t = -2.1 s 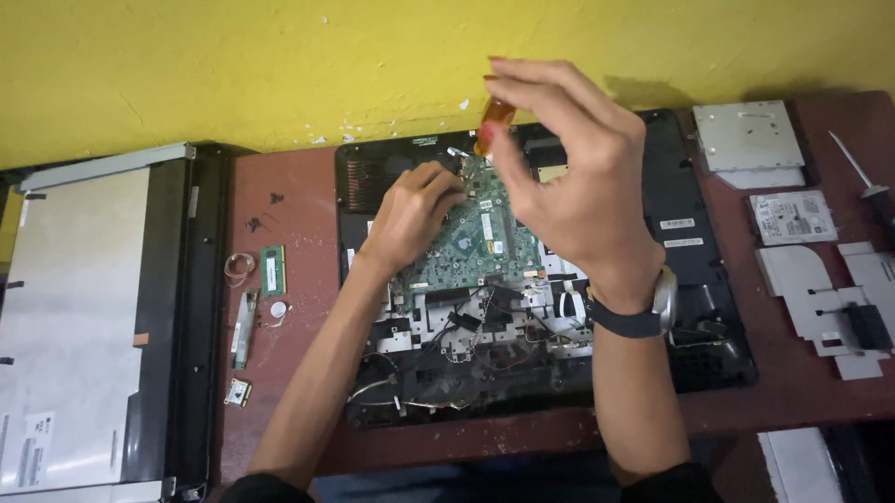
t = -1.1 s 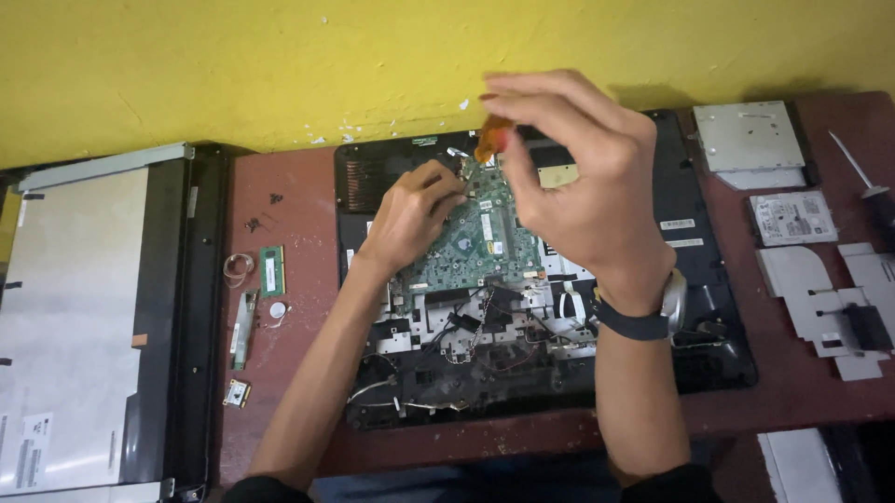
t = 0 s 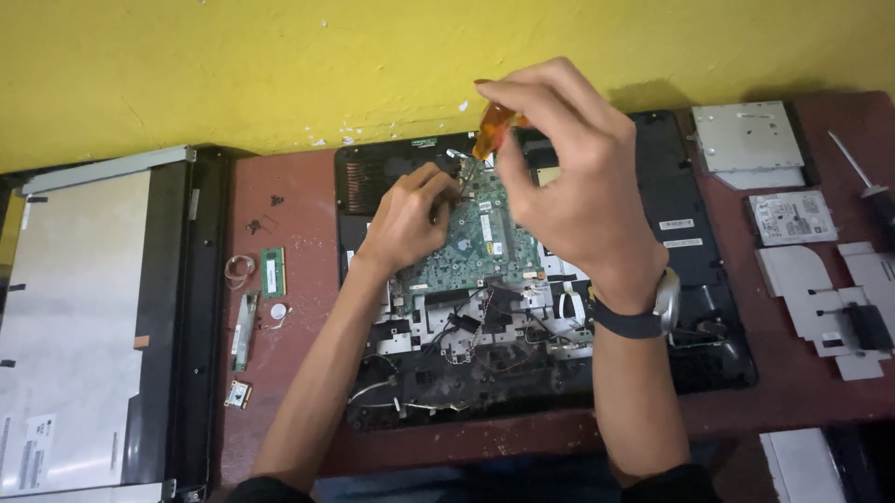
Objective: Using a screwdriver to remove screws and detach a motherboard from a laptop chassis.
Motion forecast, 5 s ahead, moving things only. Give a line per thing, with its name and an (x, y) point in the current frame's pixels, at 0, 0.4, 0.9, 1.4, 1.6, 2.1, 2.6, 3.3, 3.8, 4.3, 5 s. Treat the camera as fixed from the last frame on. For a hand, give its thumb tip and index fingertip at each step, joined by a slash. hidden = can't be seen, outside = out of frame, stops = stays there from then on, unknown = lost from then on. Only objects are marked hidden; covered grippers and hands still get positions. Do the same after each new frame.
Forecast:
orange-handled screwdriver: (488, 134) (501, 131) (507, 125) (523, 121) (531, 120) (530, 106) (508, 106) (493, 96) (481, 91) (478, 82) (477, 56)
left hand: (437, 203)/(455, 196) (443, 218)/(452, 199) (460, 199)/(452, 198) (451, 199)/(442, 198) (451, 255)/(452, 253) (440, 230)/(446, 227) (468, 155)/(470, 152) (467, 156)/(468, 156) (465, 155)/(467, 154) (465, 153)/(467, 153) (446, 159)/(463, 150)
right hand: (508, 122)/(481, 86) (501, 120)/(504, 74) (504, 114)/(511, 69) (523, 106)/(532, 62) (530, 102)/(545, 57) (530, 94)/(548, 46) (504, 108)/(508, 64) (492, 92)/(486, 50) (481, 86)/(474, 41) (478, 77)/(467, 34) (449, 13)/outside

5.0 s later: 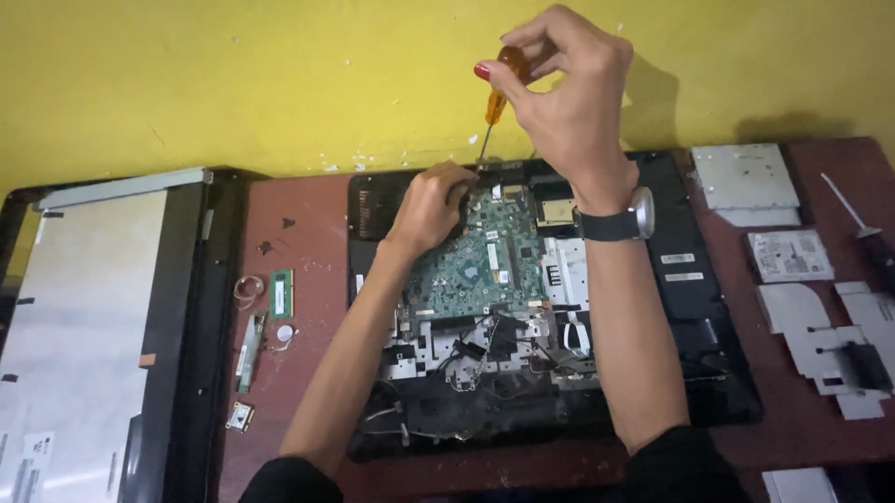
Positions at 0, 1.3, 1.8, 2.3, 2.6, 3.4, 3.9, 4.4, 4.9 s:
orange-handled screwdriver: (498, 98) (491, 109) (486, 105) (484, 108) (509, 98) (491, 102) (480, 107) (483, 108) (488, 105)
right hand: (473, 58)/(507, 43) (478, 70)/(494, 65) (465, 79)/(479, 56) (477, 68)/(478, 65) (521, 62)/(518, 46) (491, 69)/(495, 43) (486, 76)/(477, 63) (467, 80)/(485, 64) (485, 76)/(487, 46)

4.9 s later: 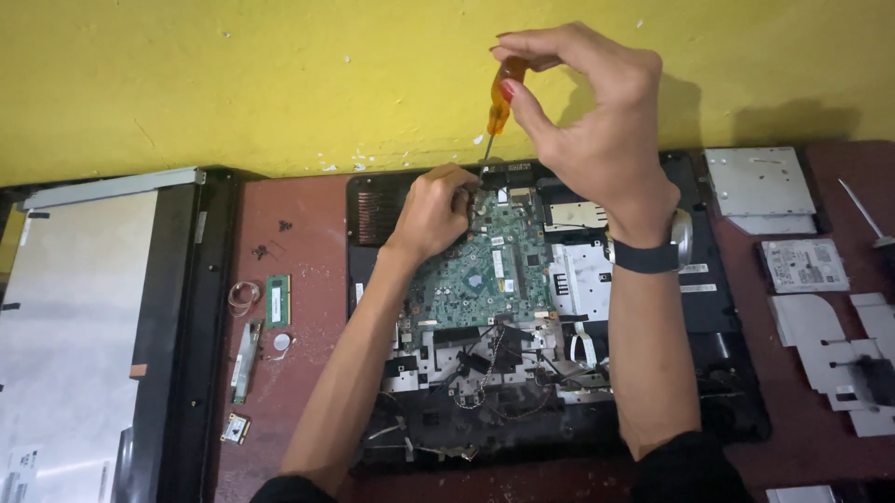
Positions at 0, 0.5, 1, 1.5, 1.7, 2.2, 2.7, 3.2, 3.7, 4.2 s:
right hand: (496, 78)/(500, 45) (501, 79)/(502, 67) (502, 76)/(514, 42) (518, 76)/(503, 60) (484, 85)/(501, 76) (497, 90)/(502, 52) (523, 81)/(504, 57) (497, 80)/(499, 61) (495, 74)/(502, 62) (516, 74)/(514, 35)

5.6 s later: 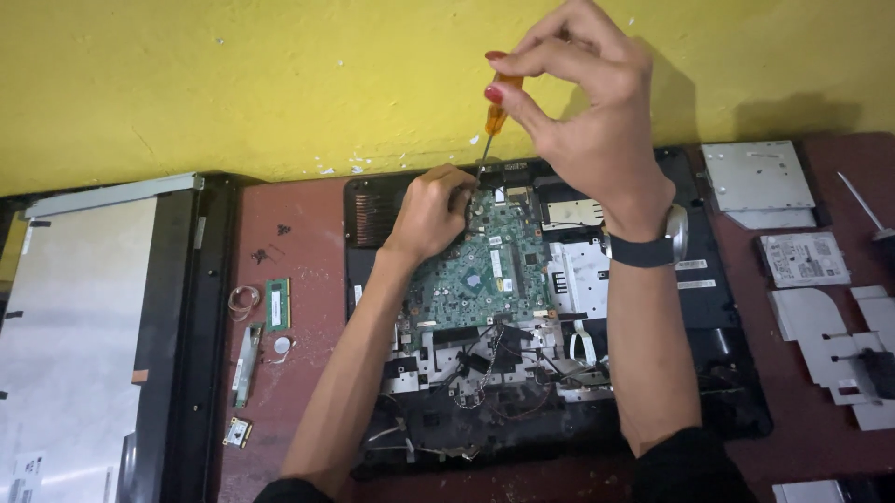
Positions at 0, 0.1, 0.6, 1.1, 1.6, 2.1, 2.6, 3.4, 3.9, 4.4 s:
orange-handled screwdriver: (496, 113) (500, 106) (501, 108) (498, 108) (496, 105) (553, 77) (558, 76) (563, 82) (554, 86) (554, 93)
left hand: (460, 193)/(475, 186) (460, 193)/(475, 186) (462, 192)/(475, 182) (461, 192)/(476, 186) (466, 199)/(479, 186) (463, 184)/(474, 175) (454, 297)/(462, 288) (542, 174)/(543, 166) stops
right hand: (480, 81)/(503, 71) (506, 75)/(502, 44) (517, 73)/(499, 52) (490, 80)/(492, 52) (493, 77)/(495, 42) (555, 22)/(564, 15) (562, 17)/(579, 16) (562, 37)/(564, 5) (551, 42)/(549, 16) (536, 55)/(550, 25)

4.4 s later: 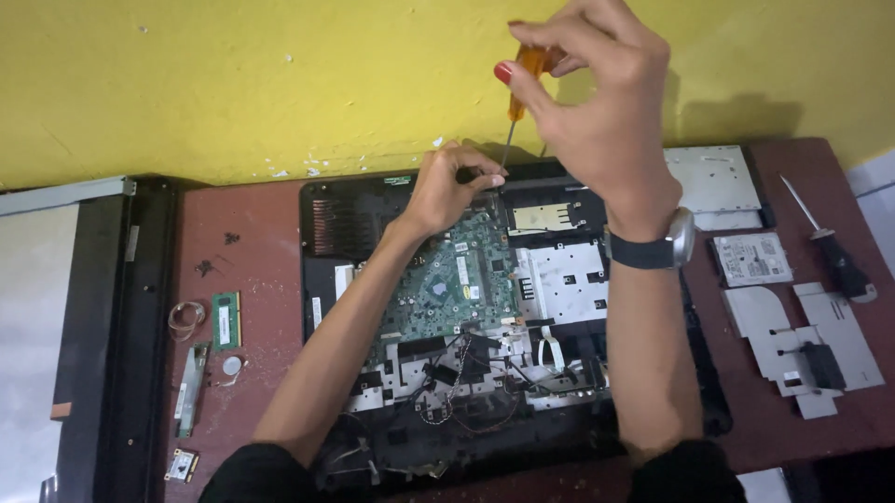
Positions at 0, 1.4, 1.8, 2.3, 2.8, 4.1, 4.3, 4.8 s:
orange-handled screwdriver: (519, 101) (538, 97) (544, 97) (524, 110) (530, 112) (536, 107) stops
right hand: (501, 61)/(515, 31) (531, 40)/(547, 34) (551, 66)/(541, 32) (514, 62)/(517, 47) (531, 71)/(538, 51) (534, 49)/(543, 46) (545, 58)/(543, 40) (532, 49)/(551, 49)

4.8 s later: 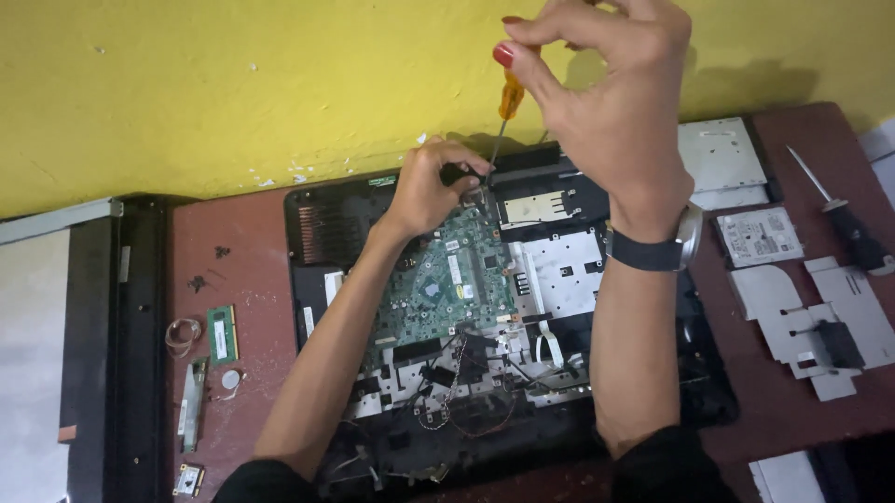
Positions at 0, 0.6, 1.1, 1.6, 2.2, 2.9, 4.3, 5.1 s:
orange-handled screwdriver: (510, 98) (504, 89) (503, 90) (499, 92) (529, 102) (531, 111) (580, 163) (572, 153)
left hand: (477, 182)/(490, 168) (478, 182)/(489, 168) (477, 182)/(487, 169) (489, 165)/(497, 126) (528, 152)/(501, 153) (512, 171)/(504, 161) (435, 295)/(445, 285) (510, 214)/(523, 206)
right hand: (494, 38)/(513, 36) (506, 46)/(500, 22) (499, 36)/(494, 22) (514, 54)/(484, 25) (498, 67)/(523, 26) (515, 90)/(514, 44) (600, 134)/(628, 88) (583, 110)/(613, 73)

